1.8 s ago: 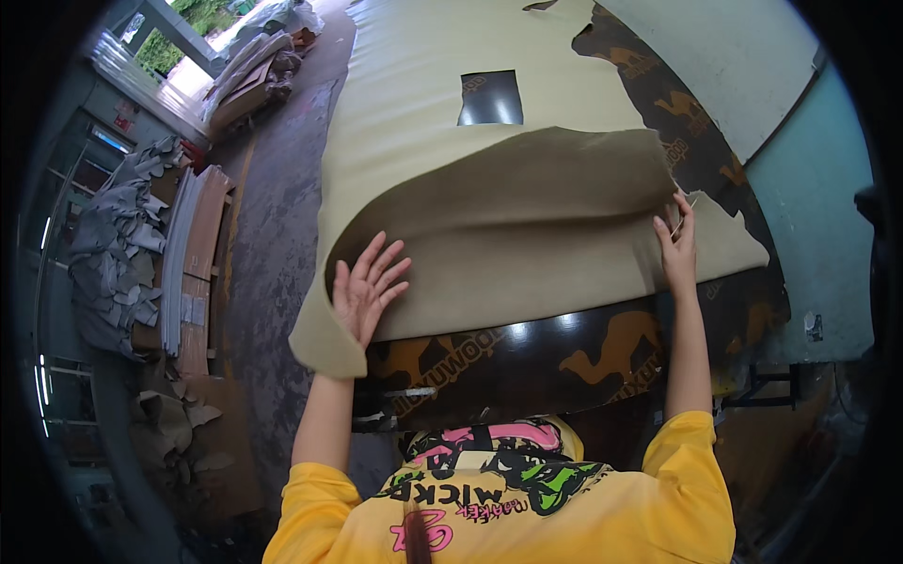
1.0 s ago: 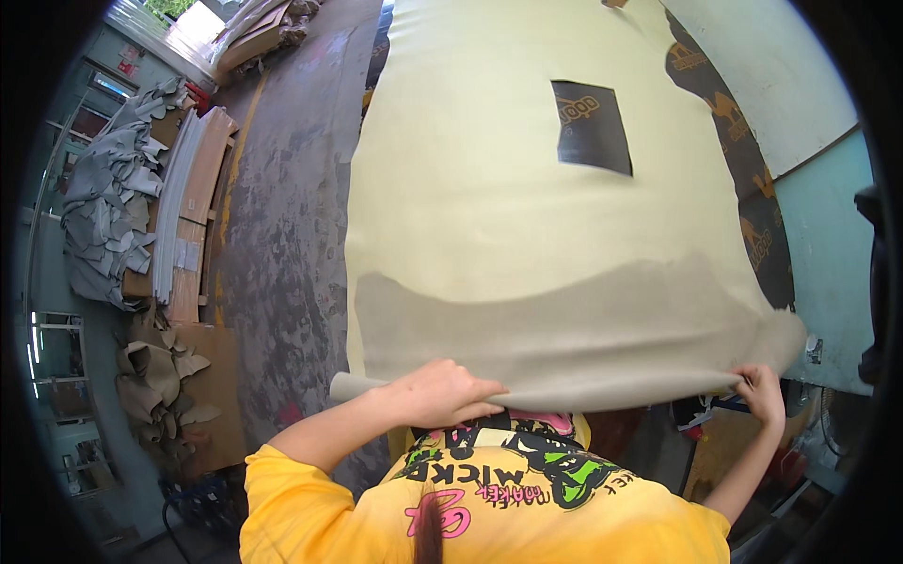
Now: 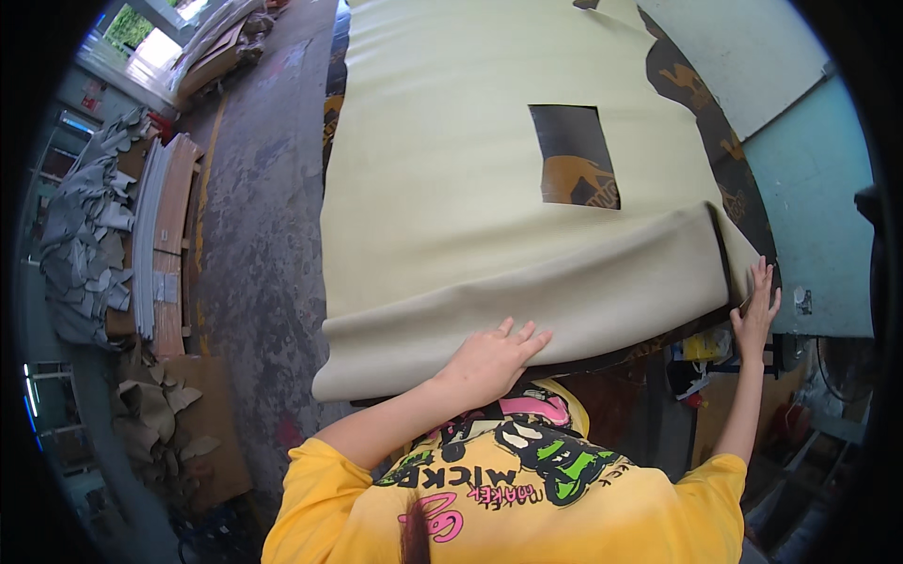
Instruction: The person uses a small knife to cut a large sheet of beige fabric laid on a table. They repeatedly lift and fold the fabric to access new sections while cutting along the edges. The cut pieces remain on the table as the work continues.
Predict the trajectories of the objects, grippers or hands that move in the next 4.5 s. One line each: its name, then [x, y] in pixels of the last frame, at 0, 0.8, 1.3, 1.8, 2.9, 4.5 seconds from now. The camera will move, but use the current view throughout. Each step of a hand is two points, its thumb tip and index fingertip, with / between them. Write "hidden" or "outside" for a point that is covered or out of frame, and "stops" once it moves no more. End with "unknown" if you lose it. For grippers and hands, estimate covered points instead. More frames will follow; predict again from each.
large beige leather-like sheet: [501, 148] [539, 135] [534, 137] [536, 134] [526, 115] [473, 120]
thin gold pen-like knife: hidden [726, 209] [721, 248] [721, 256] [661, 115] [550, 83]
left hand: [521, 368]/[543, 334] [447, 384]/[448, 382] [443, 381]/[446, 383] [443, 379]/[449, 380] [451, 378]/[459, 381] [464, 370]/[479, 381]
right hand: [742, 308]/[755, 268] [725, 202]/[714, 194] [717, 243]/[712, 244] [717, 248]/[712, 254] [660, 105]/[648, 106] [541, 75]/[538, 89]

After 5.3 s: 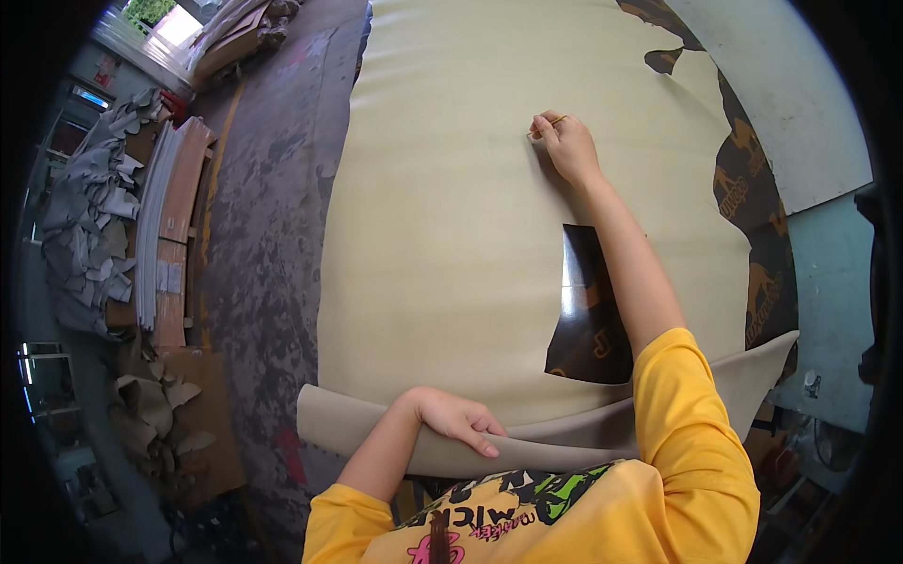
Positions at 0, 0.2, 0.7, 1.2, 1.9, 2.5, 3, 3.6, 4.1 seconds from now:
large beige leather-like sheet: [522, 176] [515, 177] [515, 188] [538, 180] [566, 172] [557, 165] [556, 163] [567, 167] [577, 170]
thin gold pen-like knife: [549, 125] [553, 136] [517, 157] [609, 184] [722, 228] [685, 214] [758, 254] [762, 263] [759, 265]
left hand: [495, 456]/[505, 461] [497, 455]/[510, 460] [496, 455]/[508, 459] [490, 452]/[502, 454] [472, 448]/[482, 450] [461, 445]/[470, 448] [458, 445]/[467, 447] unknown
right hand: [543, 118]/[540, 133] [538, 127]/[536, 144] [506, 150]/[505, 165] [611, 173]/[600, 184] [722, 224]/[714, 220] [690, 207]/[679, 205] [759, 252]/[749, 247] [765, 257]/[757, 248] [748, 250]/[745, 246]

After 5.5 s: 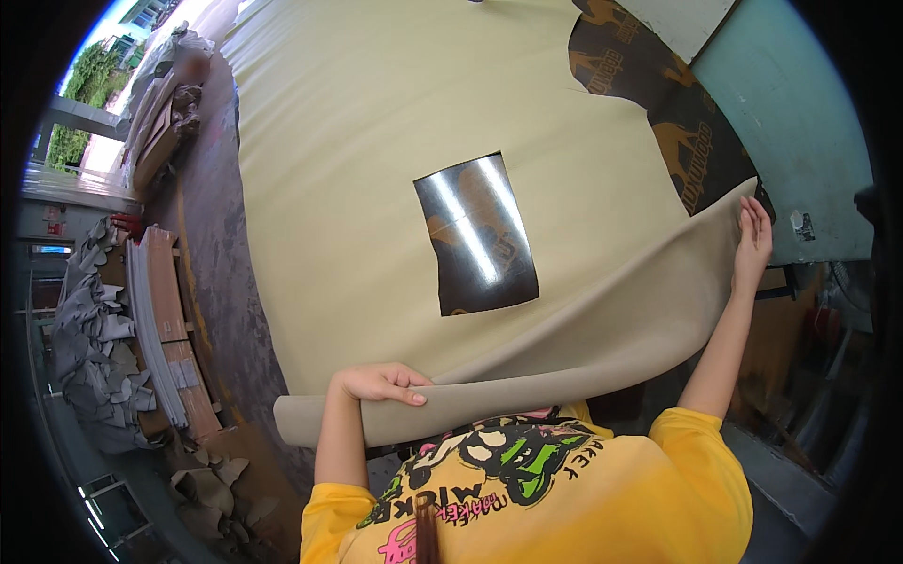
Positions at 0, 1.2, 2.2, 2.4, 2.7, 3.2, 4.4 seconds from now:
large beige leather-like sheet: [430, 141] [383, 131] [426, 197] stops
thin gold pen-like knife: [753, 219] [553, 230] [579, 246] [567, 177] [464, 103] [457, 108] [482, 49]
left hand: [422, 401]/[440, 403] [372, 350]/[362, 306] [535, 379]/[558, 368] [613, 395]/[629, 396] [616, 371]/[636, 367] [612, 376]/[634, 361] [612, 380]/[636, 358]
right hand: [748, 211]/[750, 198] [570, 253]/[532, 221] [567, 247]/[559, 225] [541, 173]/[524, 162] [452, 106]/[452, 108] [443, 110]/[452, 113] [468, 51]/[476, 54]

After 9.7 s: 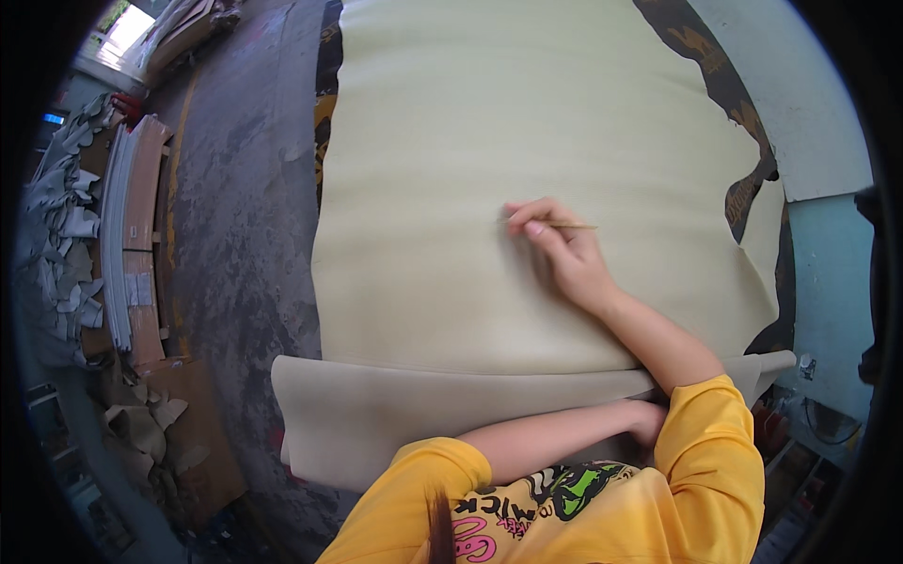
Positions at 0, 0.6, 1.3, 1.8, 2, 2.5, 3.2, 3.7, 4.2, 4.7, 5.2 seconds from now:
thin gold pen-like knife: [550, 224] [743, 234] [732, 291] [717, 225] [717, 204] [725, 154] [644, 41] [709, 100] [712, 114] [693, 109] [784, 207]
left hand: [661, 465]/[689, 447] [660, 445]/[669, 441] [655, 443]/[666, 441] [658, 447]/[666, 443] [659, 447]/[667, 442] [661, 449]/[670, 442] [665, 457]/[678, 440] [665, 458]/[677, 441] [662, 451]/[668, 444] [665, 454]/[683, 433] [661, 447]/[674, 438]
right hand: [532, 229]/[517, 229] [744, 228]/[737, 225] [730, 284]/[723, 287] [713, 216]/[703, 219] [711, 196]/[700, 200] [721, 147]/[712, 146] [640, 37]/[632, 40] [705, 95]/[695, 96] [711, 105]/[696, 109] [687, 106]/[678, 113] [784, 207]/[780, 196]

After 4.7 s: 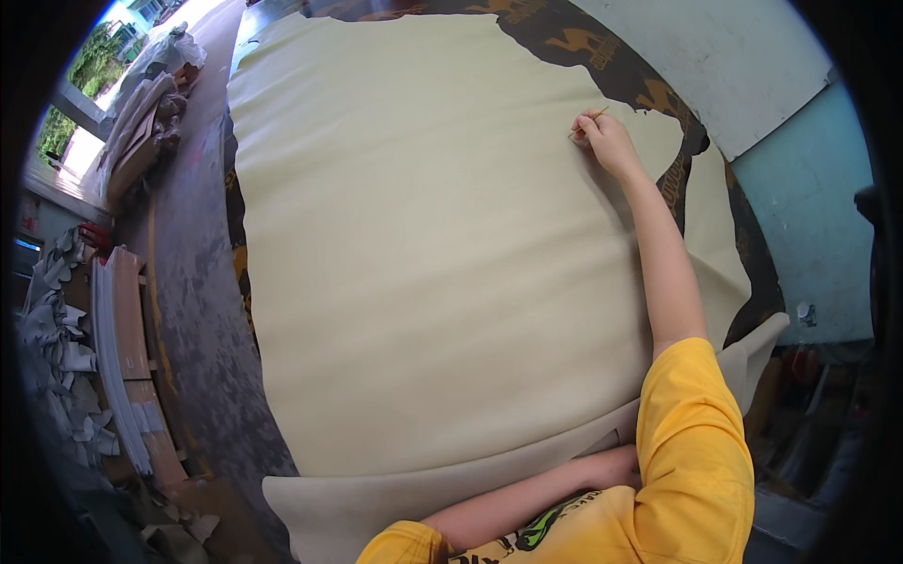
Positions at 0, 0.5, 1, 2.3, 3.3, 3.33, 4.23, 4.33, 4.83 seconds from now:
large beige leather-like sheet: [466, 282] [466, 282] [489, 295] [588, 308] [588, 308] [588, 308] [588, 308] [588, 308] [558, 333]
thin gold pen-like knife: [590, 120] [723, 173] [767, 226] [709, 214] [752, 274] [753, 275] [732, 197] [746, 211] [743, 393]
left hand: [658, 480]/[676, 451] [651, 475]/[667, 460] [648, 452]/[657, 440] [645, 441]/[647, 427] [649, 444]/[650, 431] [649, 444]/[650, 431] [564, 489]/[575, 472] [529, 513]/[539, 495] [476, 544]/[490, 508]
right hand: [583, 119]/[577, 131] [723, 173]/[716, 163] [748, 221]/[753, 219] [707, 203]/[697, 213] [747, 259]/[737, 274] [746, 262]/[736, 277] [730, 187]/[720, 191] [744, 196]/[734, 195] [751, 390]/[748, 378]

